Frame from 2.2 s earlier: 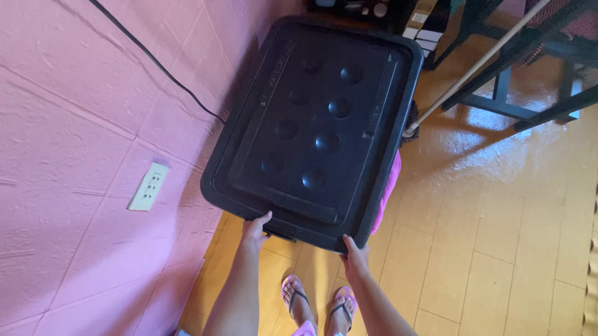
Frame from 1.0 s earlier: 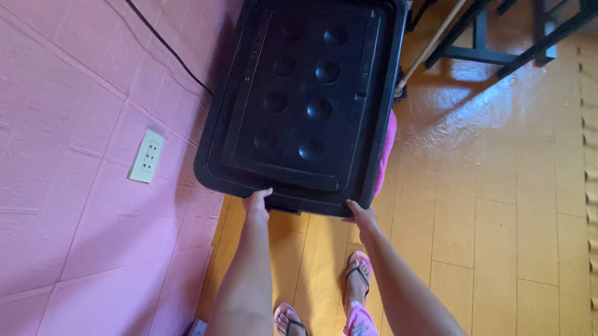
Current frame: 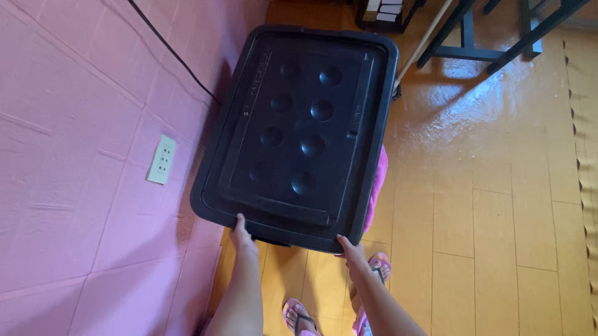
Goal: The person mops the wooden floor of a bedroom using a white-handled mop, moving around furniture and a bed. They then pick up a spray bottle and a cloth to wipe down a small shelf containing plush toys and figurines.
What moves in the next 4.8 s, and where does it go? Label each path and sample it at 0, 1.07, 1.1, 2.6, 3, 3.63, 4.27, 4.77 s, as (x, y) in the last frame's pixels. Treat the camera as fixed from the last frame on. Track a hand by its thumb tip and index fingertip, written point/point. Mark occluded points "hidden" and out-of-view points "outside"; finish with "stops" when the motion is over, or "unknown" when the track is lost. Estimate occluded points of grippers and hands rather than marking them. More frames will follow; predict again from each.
black lidded storage bin: (296, 136) (285, 164) (285, 163) (430, 62) stops
white-handled mop with dark strings: (422, 44) (422, 44) (422, 44) (422, 44) (422, 44) (422, 44) outside outside
left hand: (241, 214)/(240, 219) (233, 255)/(233, 254) (233, 255)/(232, 253) (414, 120)/(394, 81) (437, 50)/(417, 7) outside outside outside
right hand: (338, 237)/(339, 241) (339, 268)/(343, 274) (339, 269)/(342, 273) (479, 114)/(508, 71) (487, 26)/outside outside outside outside

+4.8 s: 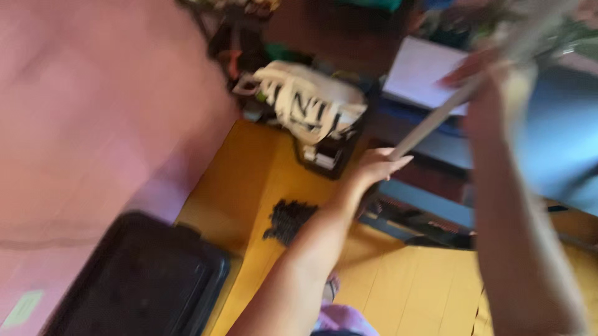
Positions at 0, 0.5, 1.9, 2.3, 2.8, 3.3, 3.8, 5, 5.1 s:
white-handled mop with dark strings: (411, 140) (402, 191) (362, 223) (326, 220) (331, 211) (370, 218) (312, 204) (337, 209) (355, 214)
left hand: (409, 159)/(402, 157) (390, 203)/(389, 209) (348, 248)/(352, 248) (317, 235)/(319, 235) (322, 223)/(313, 222) (356, 233)/(351, 234) (309, 205)/(297, 203) (331, 216)/(323, 211) (344, 225)/(339, 220)
right hand: (491, 63)/(473, 68) (542, 138)/(523, 160) (507, 332)/outside outside (407, 305)/(408, 317) (487, 335)/outside (360, 285)/(361, 292) (354, 280)/(351, 285) (386, 287)/(380, 295)

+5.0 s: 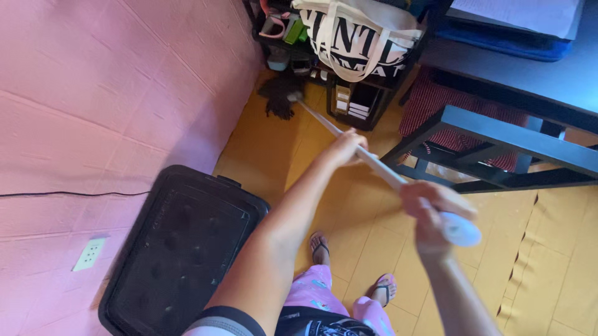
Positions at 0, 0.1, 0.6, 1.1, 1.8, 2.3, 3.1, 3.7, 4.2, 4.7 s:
white-handled mop with dark strings: (369, 158) (389, 163) (432, 169) (390, 204) (495, 210) (479, 226) (467, 228) (510, 257) (491, 297) (494, 325)
left hand: (372, 157)/(363, 152) (388, 163)/(383, 159) (424, 163)/(419, 164) (369, 192)/(365, 196) (458, 187)/(456, 190) (442, 212)/(435, 213) (433, 210)/(430, 213) (469, 222)/(470, 224) (463, 278)/(459, 272) (450, 285)/(447, 283)
right hand: (421, 200)/(414, 207) (457, 203)/(448, 214) outside (544, 212)/(543, 231) outside outside outside outside outside outside

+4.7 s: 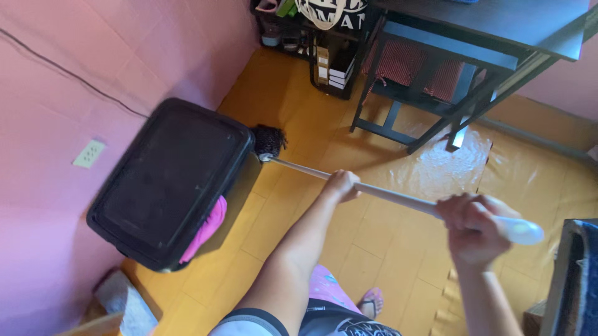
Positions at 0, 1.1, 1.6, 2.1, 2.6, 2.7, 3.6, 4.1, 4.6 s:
white-handled mop with dark strings: (369, 189) (439, 195) (454, 187) (437, 194) (421, 214) (416, 215) (474, 204) (444, 225) (408, 232)
left hand: (358, 187)/(357, 188) (426, 186)/(419, 185) (430, 180)/(433, 181) (418, 188)/(418, 185) (399, 216)/(398, 214) (392, 218)/(390, 217) (459, 194)/(445, 194) (418, 222)/(415, 223) (381, 221)/(379, 221)
right hand: (478, 213)/(470, 230) (554, 245)/(538, 262) outside outside outside outside/(593, 253) outside outside (580, 244)/(571, 265)

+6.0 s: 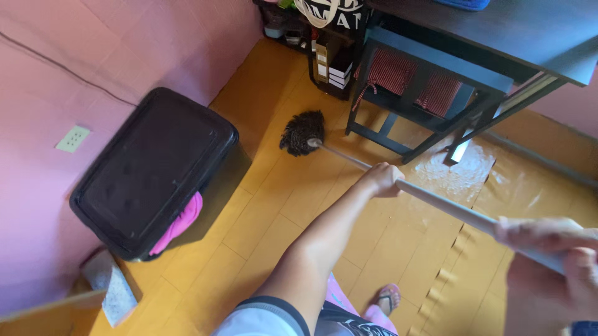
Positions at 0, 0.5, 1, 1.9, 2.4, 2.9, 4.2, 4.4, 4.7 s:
white-handled mop with dark strings: (413, 189) (457, 239) (420, 236) (338, 191) (259, 132) (265, 113) (313, 32) (298, 33) (290, 18)
left hand: (401, 185)/(401, 188) (441, 237)/(436, 238) (391, 216)/(390, 216) (329, 178)/(329, 177) (270, 133)/(258, 123) (286, 121)/(276, 124) (319, 60)/(314, 57) (301, 40)/(302, 41) (300, 38)/(297, 39)
right hand: (585, 261)/(552, 263) outside (597, 315)/(586, 332) (424, 228)/(426, 245) (266, 142)/(279, 156) (275, 104)/(281, 127) outside/(332, 6) outside/(303, 14) outside

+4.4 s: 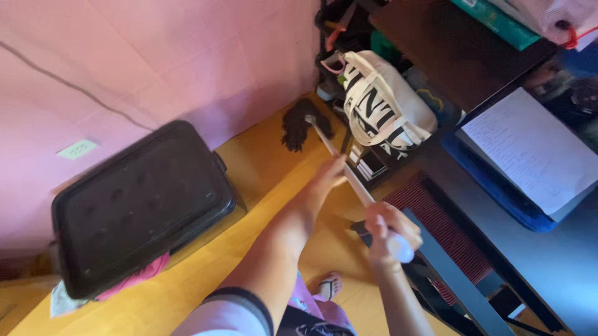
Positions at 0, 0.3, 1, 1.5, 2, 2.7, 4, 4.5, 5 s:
white-handled mop with dark strings: (353, 180) (351, 158) (322, 122) (348, 130) (407, 145) (443, 111) (443, 165) (434, 177) (430, 180)
left hand: (350, 159)/(349, 157) (349, 157)/(346, 152) (328, 137)/(324, 134) (344, 143)/(340, 135) (394, 168)/(382, 163) (431, 137)/(416, 136) (407, 160)/(411, 154) (400, 181)/(413, 176) (403, 195)/(418, 183)
right hand: (379, 214)/(375, 224) (385, 176)/(380, 177) (341, 121)/(335, 130) (392, 121)/(386, 136) outside outside (438, 159)/(455, 169) (457, 167)/(465, 172) (454, 163)/(463, 171)

